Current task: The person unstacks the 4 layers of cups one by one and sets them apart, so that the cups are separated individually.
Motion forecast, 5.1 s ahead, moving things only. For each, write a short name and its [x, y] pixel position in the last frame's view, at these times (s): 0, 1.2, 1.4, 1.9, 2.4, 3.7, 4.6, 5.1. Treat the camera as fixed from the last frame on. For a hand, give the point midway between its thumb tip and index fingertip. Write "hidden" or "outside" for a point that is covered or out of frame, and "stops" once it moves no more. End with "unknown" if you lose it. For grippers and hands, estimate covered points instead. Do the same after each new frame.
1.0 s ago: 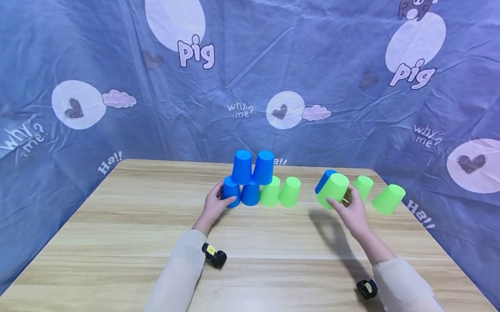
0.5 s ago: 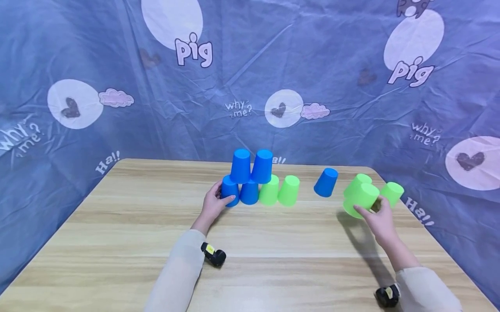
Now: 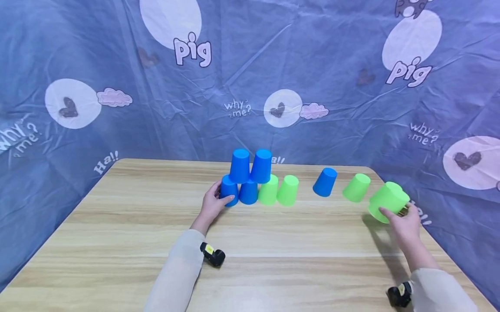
green plastic cup: [388, 204] [408, 214] [409, 214] [408, 214] stops
right hand: [396, 206] [423, 216] [424, 218] [424, 218] [427, 211] [409, 174] [333, 164] [302, 168]

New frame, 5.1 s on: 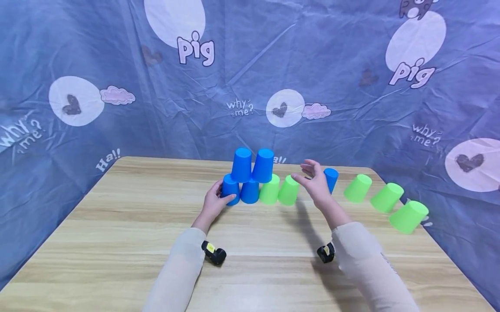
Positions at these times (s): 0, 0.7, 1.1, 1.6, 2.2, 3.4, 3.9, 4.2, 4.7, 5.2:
blue plastic cup: [263, 166] [263, 166] [263, 166] [264, 166] [266, 165] [314, 173] [339, 186] [353, 190] [368, 195] [373, 201]
right hand: [304, 168] [279, 164] unknown

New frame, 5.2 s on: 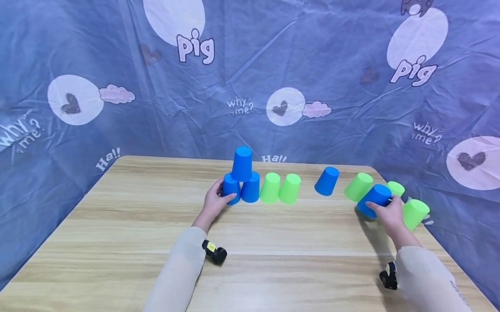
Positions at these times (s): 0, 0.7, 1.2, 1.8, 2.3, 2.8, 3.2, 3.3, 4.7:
right hand: [388, 198] [390, 202] [391, 203] [391, 203] [393, 196] [399, 187] [394, 176] [389, 173] [306, 164]

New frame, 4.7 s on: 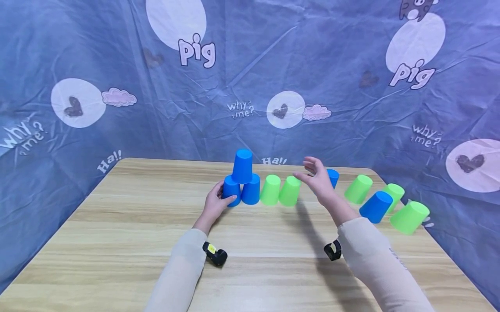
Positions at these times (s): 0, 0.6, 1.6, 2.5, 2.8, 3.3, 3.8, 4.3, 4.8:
blue plastic cup: [243, 166] [243, 166] [243, 165] [243, 165] [244, 167] [254, 169] [272, 180] [298, 193] [320, 197]
right hand: [306, 166] [272, 168] [251, 165] [249, 164] [251, 165] [261, 169] [278, 180] [305, 194] [328, 198]

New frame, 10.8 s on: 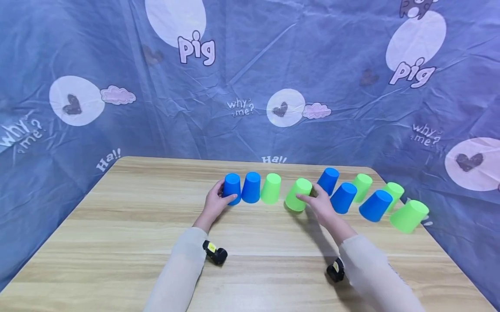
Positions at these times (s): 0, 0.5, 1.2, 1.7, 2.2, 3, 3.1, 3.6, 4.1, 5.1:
green plastic cup: [298, 194] [318, 204] [355, 212] [386, 222] [396, 226] [414, 235] stops
right hand: [307, 190] [327, 199] [367, 209] [398, 218] unknown

